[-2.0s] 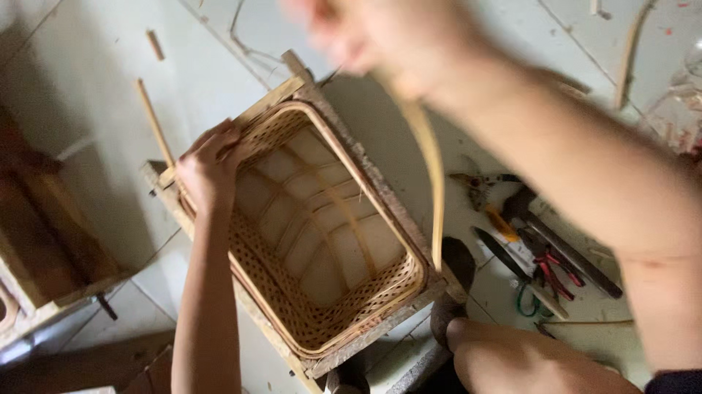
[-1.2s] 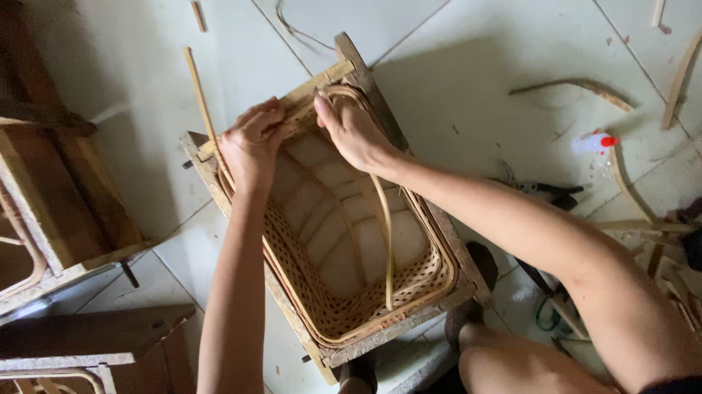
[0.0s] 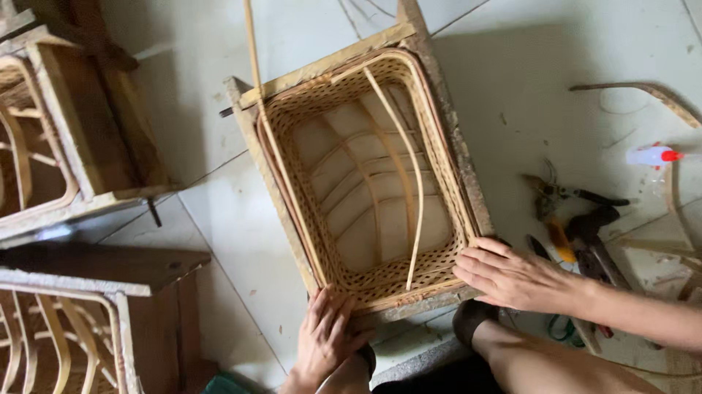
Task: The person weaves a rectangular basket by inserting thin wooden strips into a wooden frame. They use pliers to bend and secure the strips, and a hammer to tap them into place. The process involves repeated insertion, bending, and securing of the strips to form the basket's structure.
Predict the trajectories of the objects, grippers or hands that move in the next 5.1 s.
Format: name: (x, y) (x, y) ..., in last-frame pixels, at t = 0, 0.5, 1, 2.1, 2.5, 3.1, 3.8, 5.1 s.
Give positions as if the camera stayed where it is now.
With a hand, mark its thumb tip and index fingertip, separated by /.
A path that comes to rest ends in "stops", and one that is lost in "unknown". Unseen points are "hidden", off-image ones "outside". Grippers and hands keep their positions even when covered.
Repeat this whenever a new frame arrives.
long bamboo rim strip: (269, 137) (269, 137) (271, 93) (271, 94) (275, 99) (270, 112) (291, 88) (318, 59)
left hand: (365, 333)/(350, 299) (365, 325)/(350, 295) (365, 314)/(349, 287) (274, 117)/(225, 97) (272, 127)/(228, 103) (271, 140)/(227, 115) (274, 132)/(232, 107) (323, 79)/(317, 60)
right hand: (476, 301)/(457, 267) (387, 151)/(391, 149) (272, 50)/(263, 45) (305, 94)/(297, 90) (323, 179)/(318, 164) (381, 319)/(356, 301) (350, 79)/(343, 58) (343, 69)/(331, 44)

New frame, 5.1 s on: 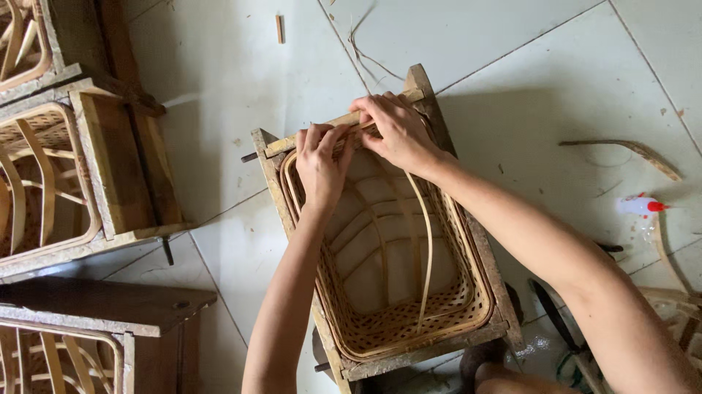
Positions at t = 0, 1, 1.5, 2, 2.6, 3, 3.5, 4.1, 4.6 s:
long bamboo rim strip: (342, 121) (336, 143) (359, 138) (358, 132) (350, 127) (351, 127) (338, 111) (305, 111) (257, 151)
pruning shears with orange and black handles: (558, 271) (558, 271) (557, 260) (493, 211) (377, 187) (372, 182) (365, 159) (346, 157) (333, 172)
left hand: (348, 139)/(344, 124) (325, 152)/(318, 151) (347, 150)/(340, 144) (346, 140)/(342, 134) (346, 142)/(341, 132) (346, 141)/(341, 128) (337, 110)/(328, 97) (308, 100)/(291, 89) (299, 103)/(276, 84)
right hand: (364, 131)/(356, 110) (593, 246)/(599, 227) (579, 269)/(576, 230) (478, 235)/(460, 201) (370, 199)/(386, 203) (366, 191)/(381, 202) (362, 150)/(379, 160) (352, 135)/(369, 145) (345, 135)/(353, 135)

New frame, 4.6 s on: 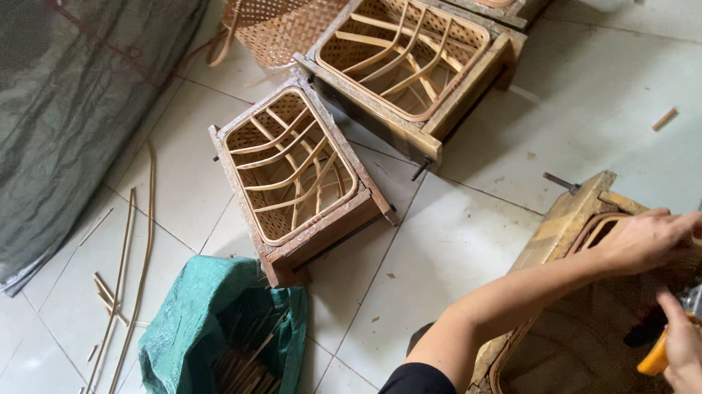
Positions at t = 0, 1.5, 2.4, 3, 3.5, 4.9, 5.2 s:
long bamboo rim strip: (603, 222) outside outside outside outside (700, 318) (699, 319)
pruning shears with orange and black handles: (675, 317) (644, 338) outside outside stops
left hand: outside (685, 290)/(689, 276) (694, 303)/outside outside outside (694, 324)/outside (694, 326)/(701, 316)
right hand: (657, 279)/(651, 283) (642, 323)/(622, 339) outside outside outside outside/(700, 312) (699, 316)/(697, 312)

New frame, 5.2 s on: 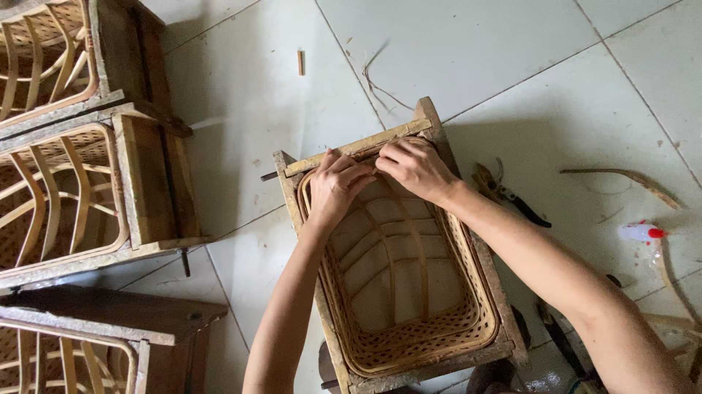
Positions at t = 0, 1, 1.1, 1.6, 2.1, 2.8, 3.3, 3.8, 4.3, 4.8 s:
dark hammer: hidden hidden hidden hidden hidden (604, 329) (626, 348) (637, 351) (571, 350) (553, 348)
left hand: (371, 178)/(366, 169) (374, 178)/(368, 169) (373, 179)/(366, 170) (372, 182)/(364, 174) (369, 178)/(361, 171) (366, 190)/(361, 182) stops
right hand: (383, 161)/(377, 161) (419, 155)/(425, 136) (423, 152)/(423, 140) (403, 181)/(414, 171) (364, 361)/(369, 332) (407, 376)/(384, 347) (600, 343)/(622, 324) (607, 333)/(615, 322) (543, 357)/(488, 326) (523, 355)/(472, 327)

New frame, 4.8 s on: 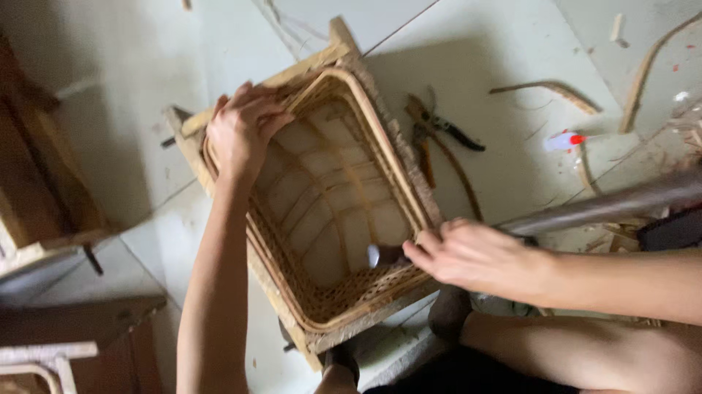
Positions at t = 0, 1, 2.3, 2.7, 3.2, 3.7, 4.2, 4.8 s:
long bamboo rim strip: (304, 94) (302, 91) (303, 91) (302, 90) (290, 94) (289, 97) (293, 98) (303, 86)
dark hammer: (483, 235) (359, 296) (489, 210) (478, 218) stops
left hand: (288, 117)/(278, 108) (291, 113)/(280, 103) (291, 115)/(282, 105) (291, 112)/(281, 103) (286, 106)/(278, 93) (288, 109)/(279, 97) (289, 107)/(279, 97) (290, 109)/(282, 102)
right hand: (460, 251)/(413, 237) (376, 305)/(339, 267) (478, 216)/(490, 196) (448, 155)/(445, 132) (303, 94)/(294, 93) (306, 93)/(296, 89) (305, 96)/(297, 90) (311, 158)/(311, 152)

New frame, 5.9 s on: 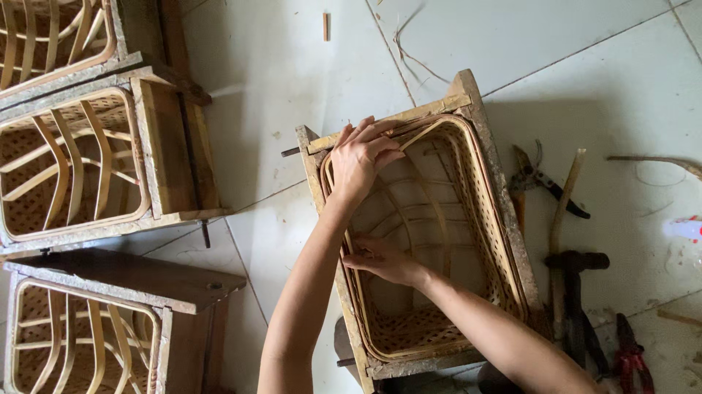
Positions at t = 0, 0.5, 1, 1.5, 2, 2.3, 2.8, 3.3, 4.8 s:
right hand: (346, 260)/(342, 250) (349, 261)/(345, 257) (343, 263)/(340, 245) (502, 226)/(479, 215) (484, 230)/(468, 206) (482, 231)/(466, 207) (348, 272)/(362, 273) (347, 272)/(342, 257) (346, 276)/(345, 267)

